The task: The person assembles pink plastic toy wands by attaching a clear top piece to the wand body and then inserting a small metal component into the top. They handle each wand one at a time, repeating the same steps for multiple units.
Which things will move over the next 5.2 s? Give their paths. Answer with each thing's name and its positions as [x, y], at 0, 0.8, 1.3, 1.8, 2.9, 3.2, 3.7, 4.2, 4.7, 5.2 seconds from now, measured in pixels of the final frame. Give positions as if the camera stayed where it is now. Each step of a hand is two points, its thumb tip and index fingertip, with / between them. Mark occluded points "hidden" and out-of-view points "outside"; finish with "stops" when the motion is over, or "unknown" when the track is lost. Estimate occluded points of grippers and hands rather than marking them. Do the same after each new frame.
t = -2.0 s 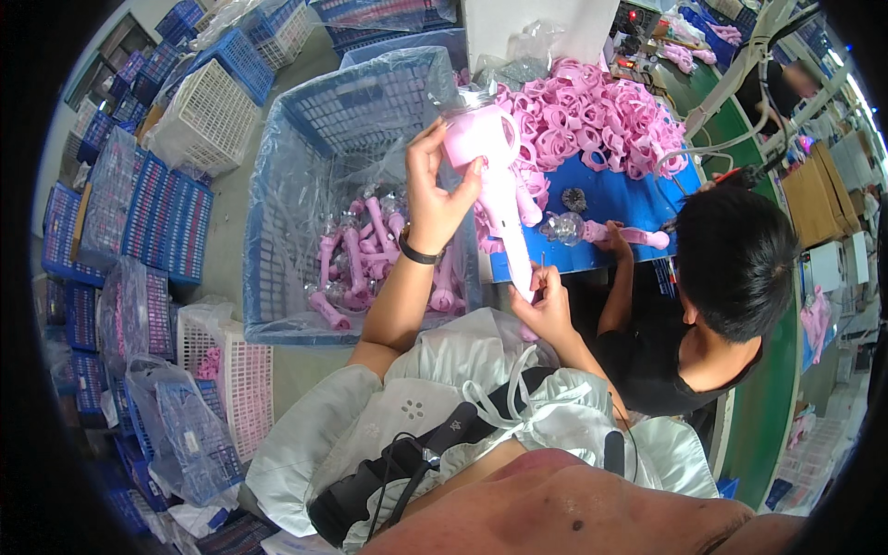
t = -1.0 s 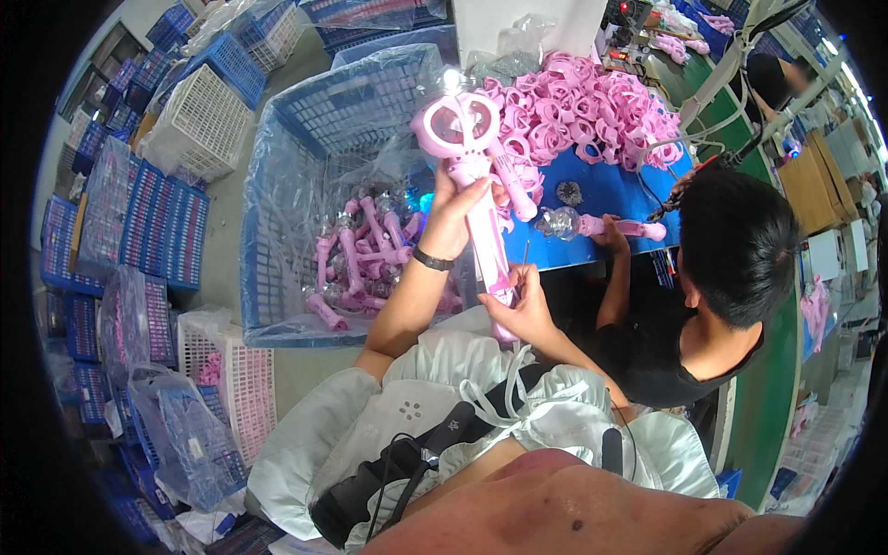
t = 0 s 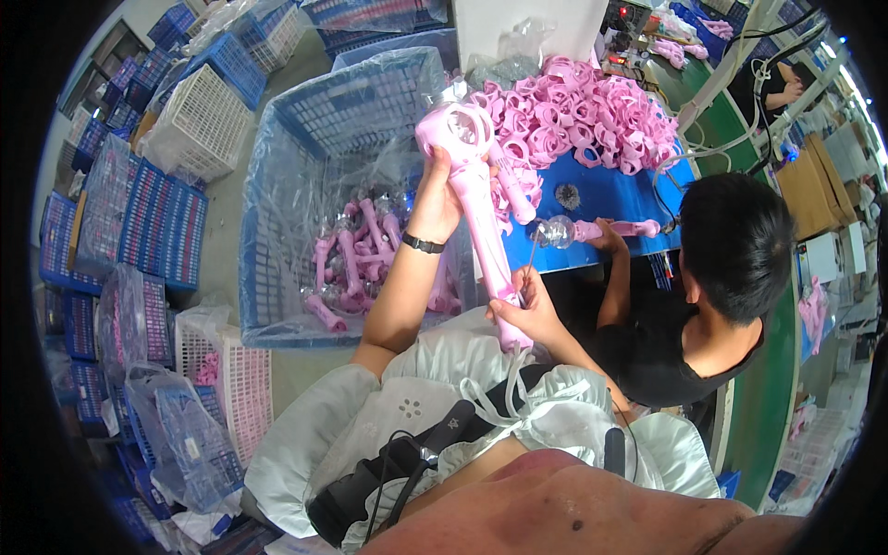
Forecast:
pink toy wand: [476, 205] [487, 212] [462, 209] [447, 209] [459, 206] [458, 210] [460, 216] [460, 217] [444, 221] [440, 215]
small screwdriver: [530, 264] [524, 275] [523, 264] [522, 251] [524, 205] [518, 217] [521, 235] [527, 225] [519, 230] [503, 237]
left hand: [432, 148]/[471, 141] [492, 206]/[494, 171] [401, 164]/[471, 143] [384, 162]/[467, 148] [437, 178]/[454, 154] [465, 201]/[444, 158] [459, 209]/[445, 171] [442, 204]/[453, 175] [390, 199]/[458, 173] [379, 185]/[450, 156]
right hand: [493, 303]/[519, 288] [487, 303]/[517, 286] [497, 300]/[514, 291] [530, 269]/[531, 259] [542, 219]/[536, 199] [526, 227]/[528, 220] [529, 248]/[536, 238] [534, 229]/[550, 233] [515, 241]/[539, 233] [502, 254]/[523, 251]

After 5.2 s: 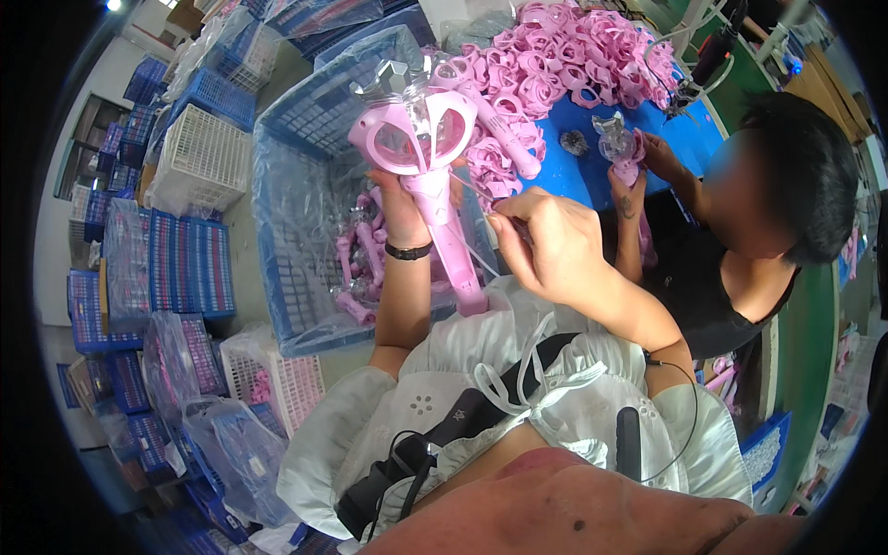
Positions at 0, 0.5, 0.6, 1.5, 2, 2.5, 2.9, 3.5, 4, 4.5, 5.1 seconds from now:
pink toy wand: [430, 191] [432, 189] [430, 189] [450, 180] [468, 188] [455, 194] [461, 191] [490, 192] [407, 171] [471, 158] [474, 163]
small screwdriver: [488, 203] [485, 197] [495, 190] [508, 198] [518, 211] [511, 199] [512, 203] [527, 234] hidden hidden hidden
left hand: [358, 177]/[428, 129] [366, 175]/[435, 136] [365, 175]/[436, 139] [445, 180]/[424, 140] [474, 215]/[435, 147] [432, 159]/[451, 151] [476, 190]/[450, 148] [504, 231]/[465, 151] [343, 166]/[389, 123] [487, 174]/[484, 143] [489, 172]/[491, 145]
right hand: [492, 220]/[512, 213] [490, 216]/[504, 199] [496, 205]/[511, 187] [513, 204]/[525, 196] [524, 215]/[522, 218] [527, 210]/[532, 200] [527, 212]/[528, 203] [537, 224]/[536, 251] [487, 273]/[509, 236] [503, 270]/[530, 248] [510, 272]/[536, 250]

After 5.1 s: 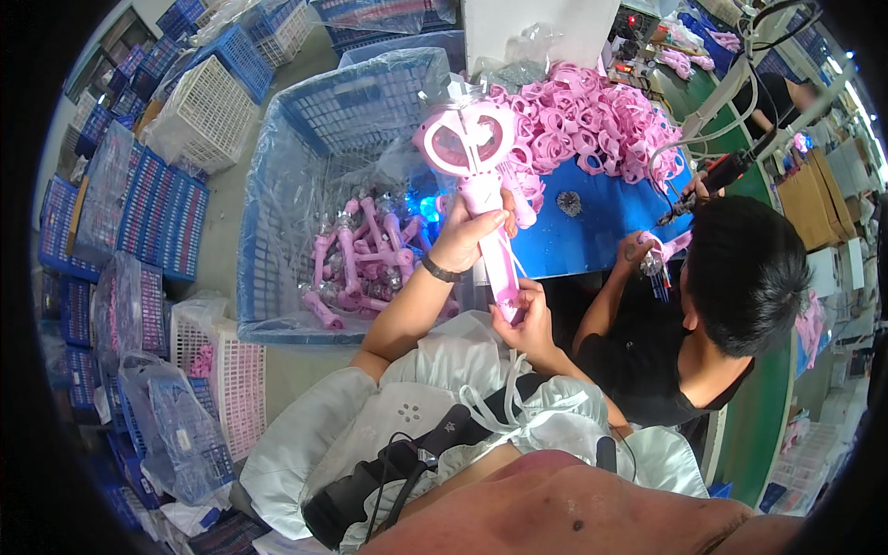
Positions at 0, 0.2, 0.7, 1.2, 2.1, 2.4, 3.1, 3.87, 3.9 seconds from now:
pink toy wand: [484, 201] [484, 203] [485, 197] [494, 202] [512, 197] stops
left hand: [501, 213]/[507, 190] [504, 220]/[506, 196] [476, 193]/[509, 181] [506, 207]/[517, 210] [524, 210]/[530, 203] [508, 193]/[531, 200] [525, 210]/[533, 202] [524, 200]/[528, 192] [525, 202]/[528, 192]

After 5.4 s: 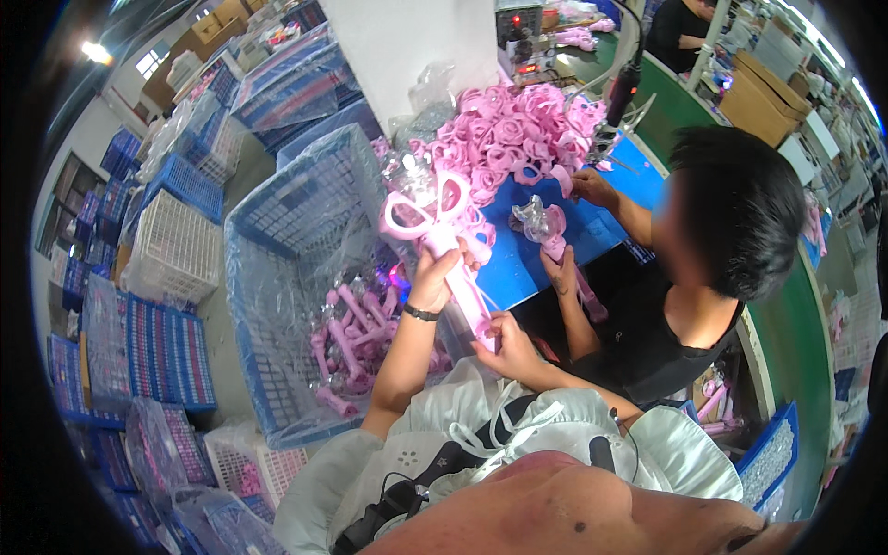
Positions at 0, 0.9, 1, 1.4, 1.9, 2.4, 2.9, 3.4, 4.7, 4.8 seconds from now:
pink toy wand: [447, 253] [428, 257] [426, 256] [430, 259] [441, 260] [528, 183] [624, 124] stops
small screwdriver: hidden hidden hidden hidden hidden hidden [542, 280] [524, 298] [516, 279] [515, 287]
left hand: [452, 250]/[458, 236] [456, 257]/[455, 237] [443, 252]/[453, 232] [419, 244]/[444, 218] [461, 256]/[456, 228] [444, 210]/[455, 201] [439, 286]/[448, 279] [431, 310]/[441, 306] [437, 314]/[447, 311] [431, 317]/[441, 313]
right hand: [474, 347]/[489, 328] [480, 344]/[497, 324] [482, 346]/[498, 325] [484, 346]/[501, 325] [488, 347]/[504, 324] [531, 291]/[552, 281] [538, 301]/[543, 295] [521, 308]/[522, 293] [507, 298]/[520, 296] [505, 296]/[519, 295]

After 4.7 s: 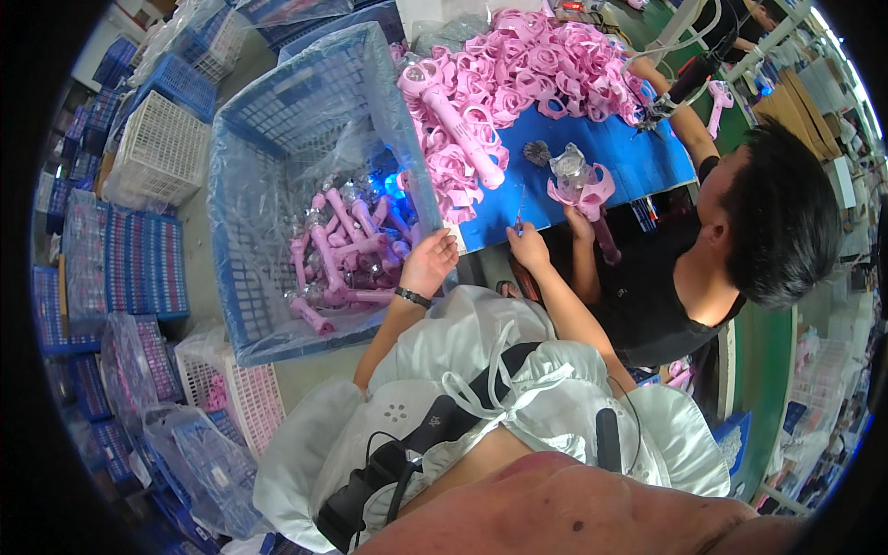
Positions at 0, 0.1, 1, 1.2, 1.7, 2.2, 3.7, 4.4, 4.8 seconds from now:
pink toy wand: [452, 122] [452, 122] [443, 113] [445, 117] [372, 188] [414, 225] [334, 287] [361, 252] [400, 158]
small screwdriver: [520, 211] [517, 219] hidden hidden [510, 195] stops
left hand: [435, 235]/[445, 233] [427, 237]/[439, 233] [402, 254]/[413, 249] [398, 252]/[408, 246] [325, 144]/[375, 126] [394, 161]/[453, 180] [302, 239]/[346, 231] [337, 206]/[386, 202] [403, 155]/[427, 138]
right hand: [508, 229]/[520, 229] [505, 226]/[519, 228] [474, 173]/[492, 158] [475, 179]/[491, 169] [455, 281]/[450, 253] [454, 193]/[468, 179] [450, 247]/[455, 253] [454, 236]/[459, 234] [445, 260]/[458, 229]

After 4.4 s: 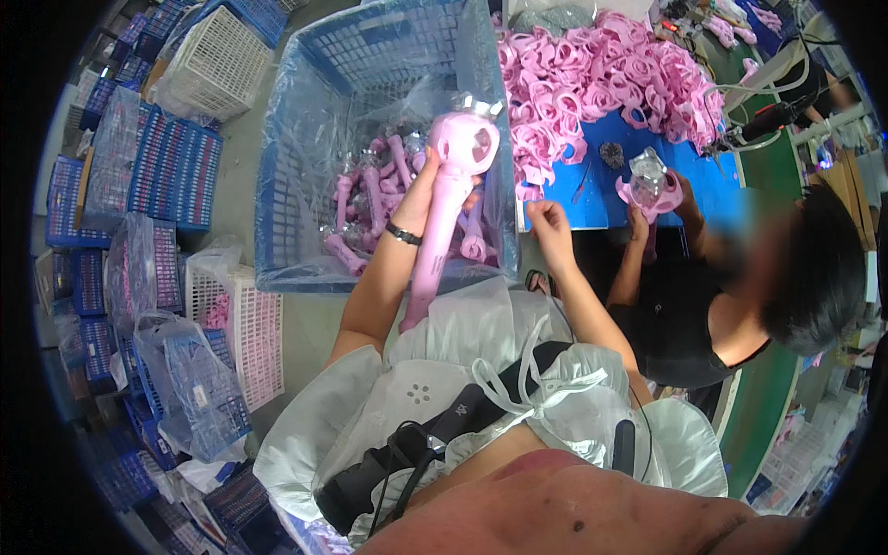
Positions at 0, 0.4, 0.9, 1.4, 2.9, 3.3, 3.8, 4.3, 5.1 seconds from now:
pink toy wand: [448, 197] [521, 114] [524, 136] [530, 136] [536, 152] [534, 162] [540, 167] [532, 164] [509, 152]
left hand: [421, 147]/[469, 158] [513, 115]/[534, 107] [490, 102]/[531, 91] [485, 93]/[522, 73] [519, 91]/[490, 60] [469, 104]/[490, 84] [481, 91]/[501, 83] [502, 102]/[497, 85] [445, 106]/[513, 90]
right hand: [524, 210]/[527, 210] [511, 231]/[530, 204] [534, 246]/[553, 214] [534, 267]/[543, 231] [535, 255]/[540, 227] [542, 265]/[536, 234] [591, 252]/[551, 253] [543, 263]/[543, 238] [532, 249]/[545, 219]

